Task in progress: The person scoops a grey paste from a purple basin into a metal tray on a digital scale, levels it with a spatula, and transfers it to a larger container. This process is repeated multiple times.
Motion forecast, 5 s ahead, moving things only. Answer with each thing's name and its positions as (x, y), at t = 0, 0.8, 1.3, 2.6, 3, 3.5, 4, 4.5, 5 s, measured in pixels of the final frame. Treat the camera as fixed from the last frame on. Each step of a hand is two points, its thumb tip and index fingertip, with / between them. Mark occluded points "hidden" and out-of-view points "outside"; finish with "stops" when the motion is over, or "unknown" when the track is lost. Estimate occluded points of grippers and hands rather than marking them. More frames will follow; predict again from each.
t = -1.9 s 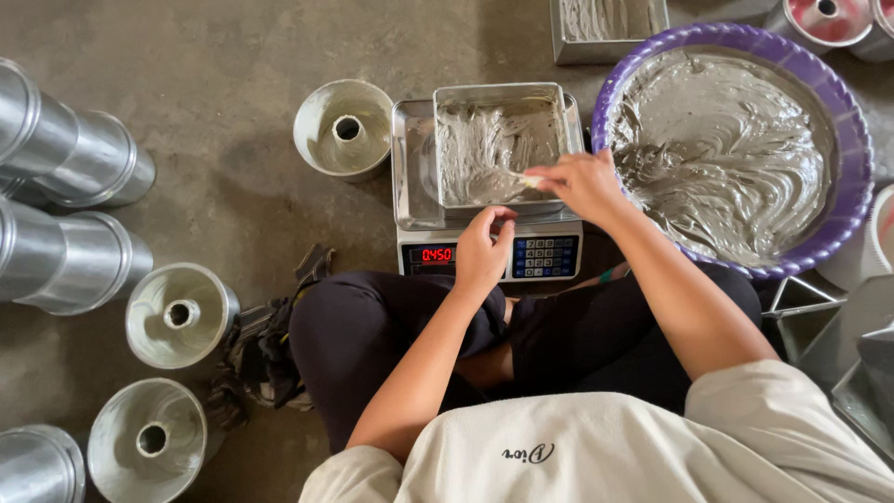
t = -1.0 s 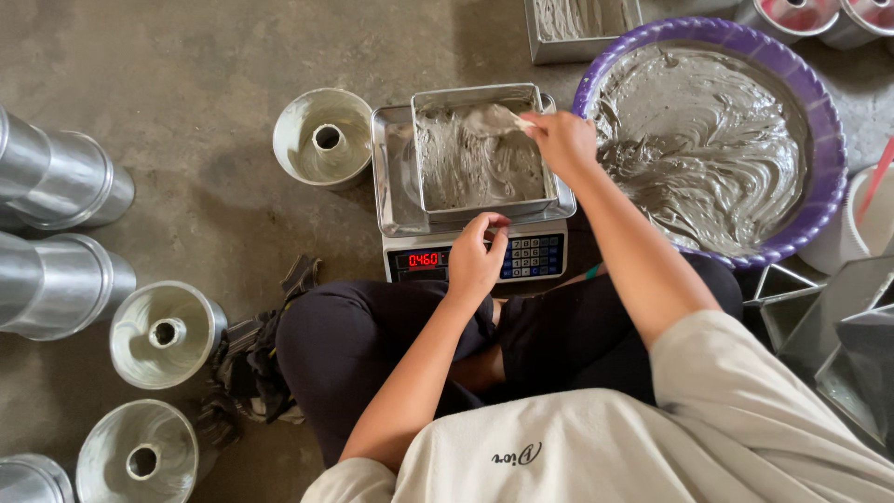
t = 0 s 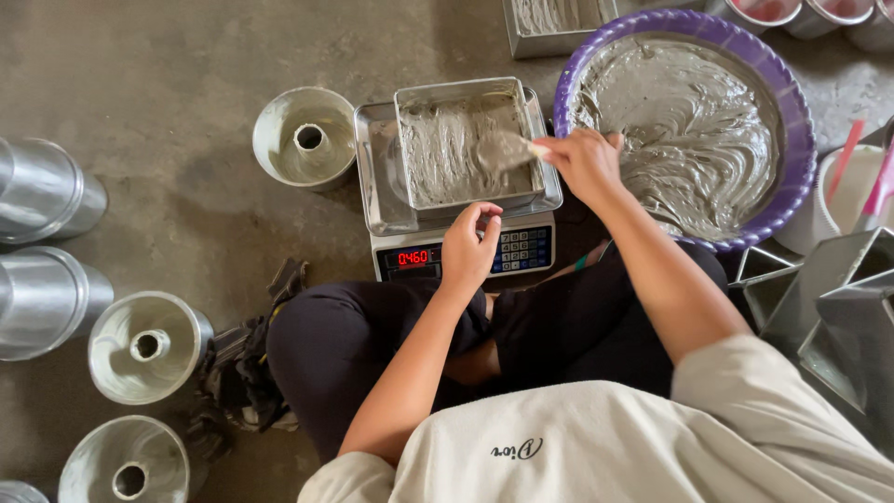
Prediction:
paste-covered white spatula: (520, 149) (520, 121) (528, 172) (517, 87) (484, 136) (480, 126) (454, 112) (466, 65) hidden
square metal tray filled with paste: (467, 144) (467, 144) (467, 144) (467, 144) (467, 144) (467, 144) (462, 143) (451, 151) (495, 12)
left hand: (497, 219)/(497, 211) (496, 219)/(496, 211) (505, 218)/(505, 211) (495, 229)/(493, 222) (485, 228)/(485, 220) (472, 214)/(471, 207) (405, 177)/(388, 168) (395, 172)/(385, 179) outside/(437, 3)
right hand: (544, 157)/(539, 145) (535, 132)/(535, 121) (551, 180)/(551, 173) (550, 117)/(549, 95) (505, 154)/(500, 134) (503, 155)/(499, 137) (479, 144)/(476, 131) (489, 99)/(492, 81) unknown

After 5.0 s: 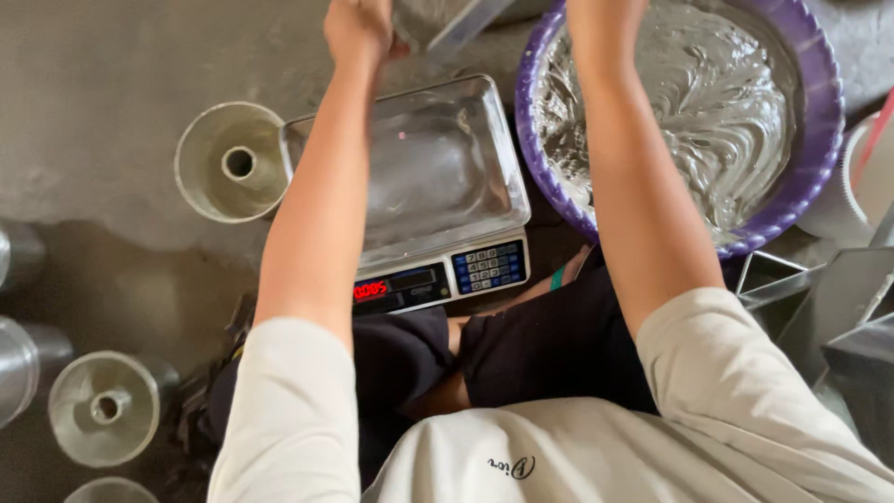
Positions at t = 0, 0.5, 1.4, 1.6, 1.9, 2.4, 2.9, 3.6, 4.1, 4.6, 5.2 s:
paste-covered white spatula: hidden hidden (599, 110) (607, 138) (658, 153) (735, 170) (655, 146) (557, 116) (561, 106) (552, 121) (554, 143)
square metal tray filled with paste: (444, 20) outside hidden hidden hidden hidden hidden hidden hidden hidden hidden
greased square metal tray: hidden hidden outside outside outside outside (856, 274) (407, 201) (431, 185) stops
left hand: (381, 1)/(381, 15) outside (522, 172)/(519, 168) (558, 206)/(555, 203) (657, 212)/(648, 204) outside (693, 197)/(685, 190) (347, 244)/(342, 242) (375, 213)/(369, 210) (456, 264)/(455, 258) (509, 288)/(515, 280)

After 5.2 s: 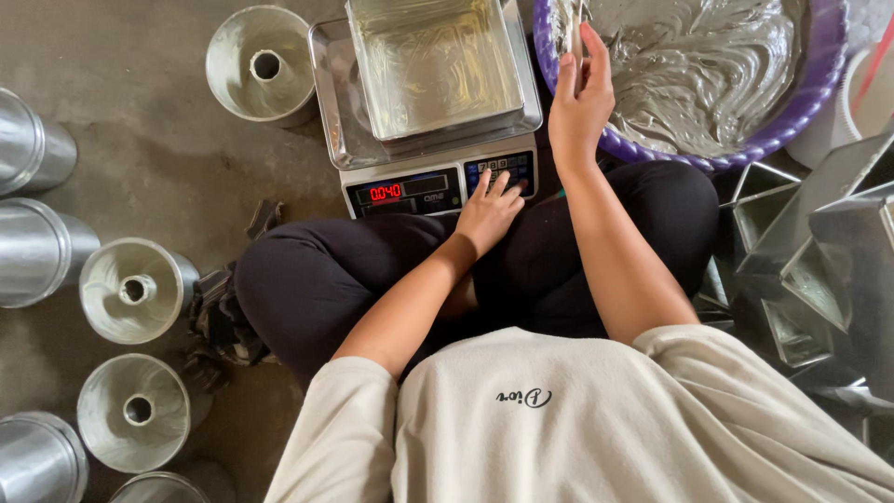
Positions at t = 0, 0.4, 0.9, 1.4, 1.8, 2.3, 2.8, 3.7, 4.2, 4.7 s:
paste-covered white spatula: (571, 31) (598, 19) (621, 59) (620, 88) (603, 33) outside outside (609, 76) outside outside
left hand: (510, 209)/(517, 201) (512, 210)/(516, 202) (479, 170)/(482, 160) (473, 160)/(478, 152) (475, 163)/(480, 155) (479, 171)/(483, 163) (473, 179)/(476, 168) (495, 183)/(498, 174) (484, 164)/(486, 154) (462, 136)/(462, 124)
right hand: (570, 55)/(586, 27) (605, 42)/(607, 34) (671, 74)/(658, 65) (649, 89)/(649, 86) (617, 56)/(609, 61) (598, 11)/outside (583, 21)/(579, 9) (629, 95)/(627, 98) (592, 31)/outside (546, 33)/(544, 18)

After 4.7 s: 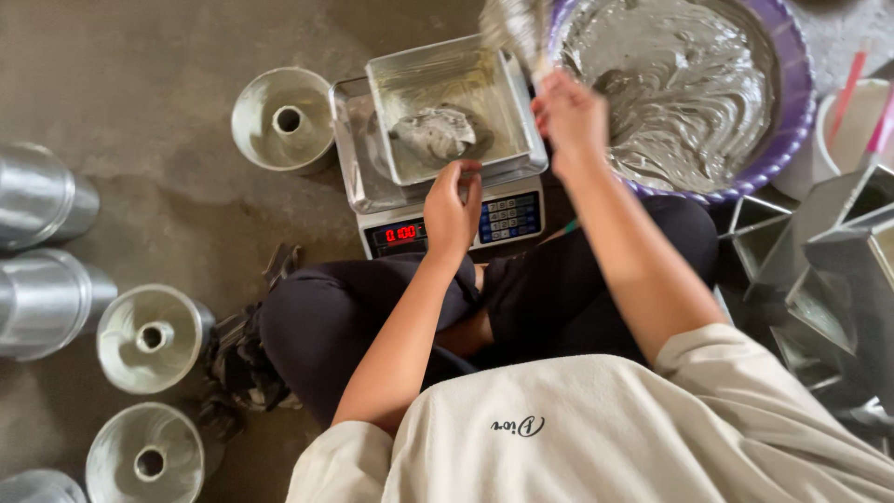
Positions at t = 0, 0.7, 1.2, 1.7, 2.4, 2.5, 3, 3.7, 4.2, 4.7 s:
paste-covered white spatula: (528, 45) (582, 124) (493, 64) (605, 54) (590, 116) (612, 84) (464, 111) (695, 107) (651, 150) (620, 78)
left hand: (475, 178)/(475, 167) (589, 175)/(589, 169) (485, 165)/(483, 155) (506, 176)/(506, 166) (585, 182)/(586, 175) (575, 181)/(575, 174) (444, 170)/(441, 162) (551, 178)/(552, 172) stops
right hand: (548, 86)/(546, 74) (606, 136)/(597, 140) (528, 119)/(523, 91) (611, 73)/(607, 64) (618, 132)/(613, 130) (623, 114)/(620, 105) (499, 132)/(497, 109) (715, 132)/(709, 121) (680, 147)/(695, 152) (624, 108)/(621, 101)

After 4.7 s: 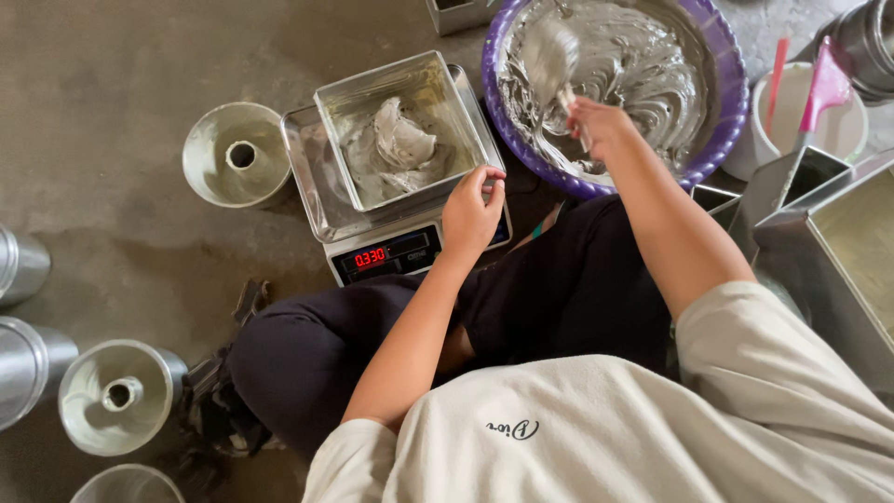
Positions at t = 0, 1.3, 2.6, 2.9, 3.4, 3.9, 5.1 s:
paste-covered white spatula: (559, 77) (418, 61) (582, 122) (569, 152) (571, 141) (571, 94) (383, 170)
left hand: (500, 183)/(500, 178) (322, 202)/(322, 197) (405, 179)/(404, 173) (507, 173)/(506, 169) (542, 183)/(541, 179) (446, 183)/(444, 176) (314, 208)/(313, 201)
right hand: (566, 105)/(563, 99) (424, 54)/(414, 53) (610, 153)/(595, 146) (602, 158)/(600, 156) (598, 158)/(586, 154) (581, 121)/(583, 103) (408, 165)/(398, 155)

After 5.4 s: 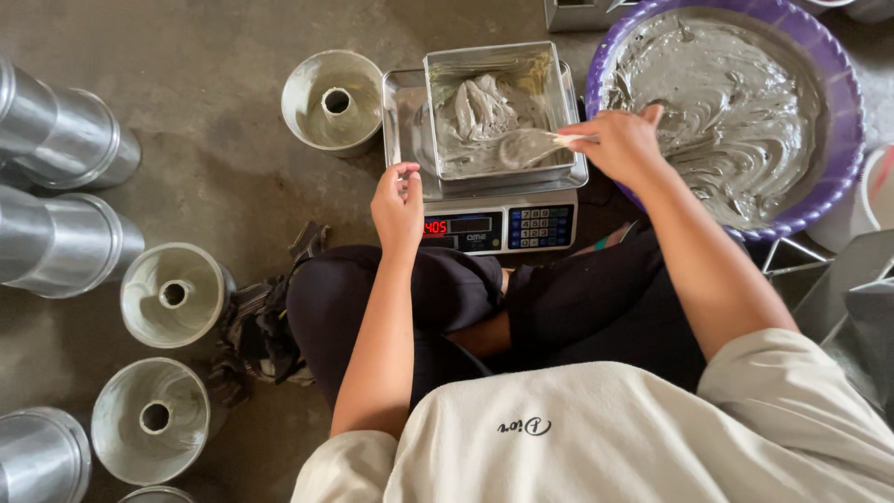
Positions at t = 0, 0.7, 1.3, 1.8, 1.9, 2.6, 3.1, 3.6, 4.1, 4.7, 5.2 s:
paste-covered white spatula: (542, 144) (559, 154) (519, 106) (538, 111) (541, 98) (486, 157) (486, 87) (477, 82) (467, 94) (483, 155) (479, 98)
right hand: (566, 145)/(561, 135) (582, 153)/(580, 153) (537, 116)/(537, 113) (558, 124)/(553, 108) (558, 107)/(555, 94) (510, 156)/(502, 145) (518, 97)/(516, 91) (495, 100)/(496, 89) (481, 100)/(480, 90) (520, 150)/(507, 138) (506, 103)/(503, 95)

